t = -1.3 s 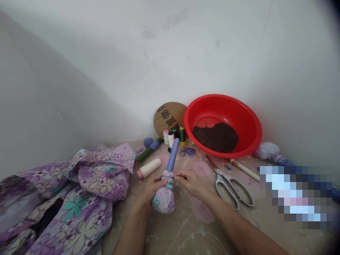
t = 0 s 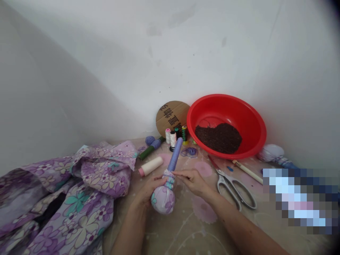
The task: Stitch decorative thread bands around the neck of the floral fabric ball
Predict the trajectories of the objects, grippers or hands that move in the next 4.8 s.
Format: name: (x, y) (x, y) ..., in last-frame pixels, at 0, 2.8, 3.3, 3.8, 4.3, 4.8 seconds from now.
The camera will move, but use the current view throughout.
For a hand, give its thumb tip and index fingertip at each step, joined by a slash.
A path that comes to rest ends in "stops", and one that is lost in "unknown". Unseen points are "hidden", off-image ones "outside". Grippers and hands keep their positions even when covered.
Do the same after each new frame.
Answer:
floral fabric ball with blue handle: (167, 185) (174, 186) (176, 186) (176, 191) (174, 184) (173, 184)
sewing needle with thread: (173, 174) hidden hidden hidden (200, 149) (216, 147)
left hand: (170, 180)/(171, 180) (179, 183)/(177, 182) (182, 182)/(180, 181) (180, 183)/(179, 184) (180, 181)/(178, 181) (178, 181)/(178, 181)
right hand: (178, 176)/(171, 174) (177, 175)/(176, 180) (179, 174)/(179, 177) (177, 177)/(173, 182) (204, 152)/(202, 155) (220, 149)/(217, 150)

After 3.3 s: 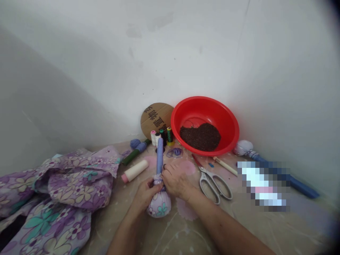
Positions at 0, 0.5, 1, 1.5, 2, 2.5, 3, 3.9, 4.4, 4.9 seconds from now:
floral fabric ball with blue handle: (159, 188) (160, 194) (158, 187) (157, 187) (156, 188) (155, 188) (154, 187) (153, 184) stops
sewing needle with thread: hidden hidden (181, 150) (195, 146) (207, 141) (166, 168) (161, 176) stops
left hand: (165, 184)/(164, 183) (164, 185)/(163, 186) (163, 183)/(162, 184) (162, 183)/(162, 183) (161, 183)/(161, 183) (158, 182)/(159, 182) (156, 177)/(157, 182) (153, 176)/(156, 178) stops
right hand: (163, 176)/(164, 179) (159, 179)/(156, 185) (185, 152)/(183, 155) (199, 148)/(196, 149) (209, 145)/(207, 142) (170, 169)/(167, 168) (163, 178)/(162, 180) (162, 175)/(161, 181) (164, 178)/(157, 175) (162, 180)/(157, 176)

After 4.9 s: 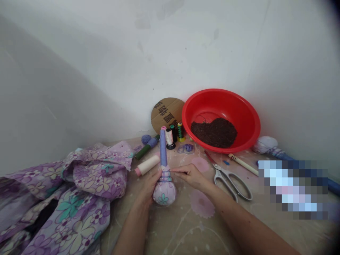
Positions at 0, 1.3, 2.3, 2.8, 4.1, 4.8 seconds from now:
left hand: (163, 170)/(167, 171) (165, 171)/(168, 174) (165, 173)/(168, 175) (167, 174)/(169, 176) (171, 176)/(172, 174) unknown
right hand: (174, 175)/(169, 171) (176, 174)/(170, 173) (174, 175)/(174, 180) (173, 175)/(175, 180) (178, 170)/(176, 172) (175, 174)/(174, 178)

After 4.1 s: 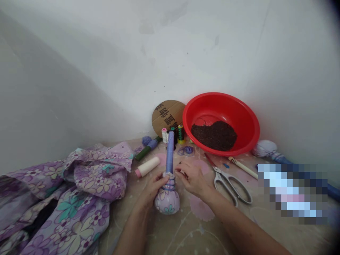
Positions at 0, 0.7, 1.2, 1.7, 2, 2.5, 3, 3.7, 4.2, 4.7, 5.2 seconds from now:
sewing needle with thread: (174, 172) hidden hidden (188, 156) (203, 148) (217, 141) (186, 156) (170, 174) stops
right hand: (178, 171)/(176, 174) (176, 176)/(174, 180) (176, 175)/(174, 179) (188, 156)/(188, 161) (207, 148)/(204, 149) (221, 143)/(218, 144) (189, 157)/(185, 157) (174, 177)/(167, 175) stops

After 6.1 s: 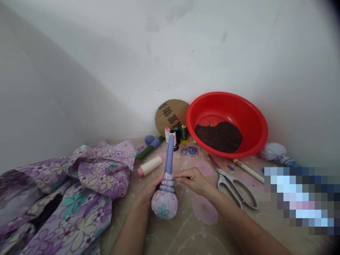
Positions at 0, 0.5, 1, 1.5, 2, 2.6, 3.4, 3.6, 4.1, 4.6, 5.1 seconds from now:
sewing needle with thread: (174, 177) (174, 178) (172, 176) (174, 173) (171, 176) (174, 174) (210, 148) (220, 145) (207, 145) (171, 174) (171, 175)
right hand: (176, 179)/(171, 178) (175, 180)/(173, 182) (177, 182)/(171, 178) (178, 175)/(174, 175) (173, 178)/(172, 177) (177, 179)/(173, 180) (215, 151)/(212, 151) (222, 148)/(219, 148) (209, 151)/(206, 146) (177, 177)/(169, 175) (178, 179)/(169, 174)

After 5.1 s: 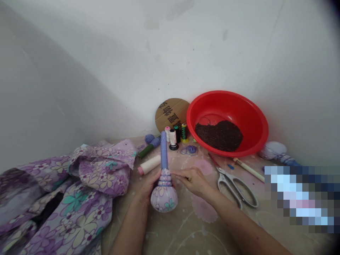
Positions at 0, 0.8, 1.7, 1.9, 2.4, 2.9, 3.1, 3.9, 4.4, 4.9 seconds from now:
left hand: (165, 170)/(168, 175) (164, 172)/(167, 175) (164, 173)/(167, 176) (164, 174)/(167, 177) (166, 174)/(169, 177) (168, 174)/(170, 176) (168, 175)/(170, 176) (170, 174)/(169, 169) (170, 173)/(173, 172) (172, 171)/(175, 171)
right hand: (177, 177)/(169, 173) (177, 178)/(170, 175) (175, 177)/(170, 177) (175, 177)/(170, 178) (174, 177)/(172, 180) (174, 178)/(174, 181) (173, 178)/(174, 179) (183, 170)/(180, 171) (174, 175)/(173, 177) (176, 177)/(172, 181)

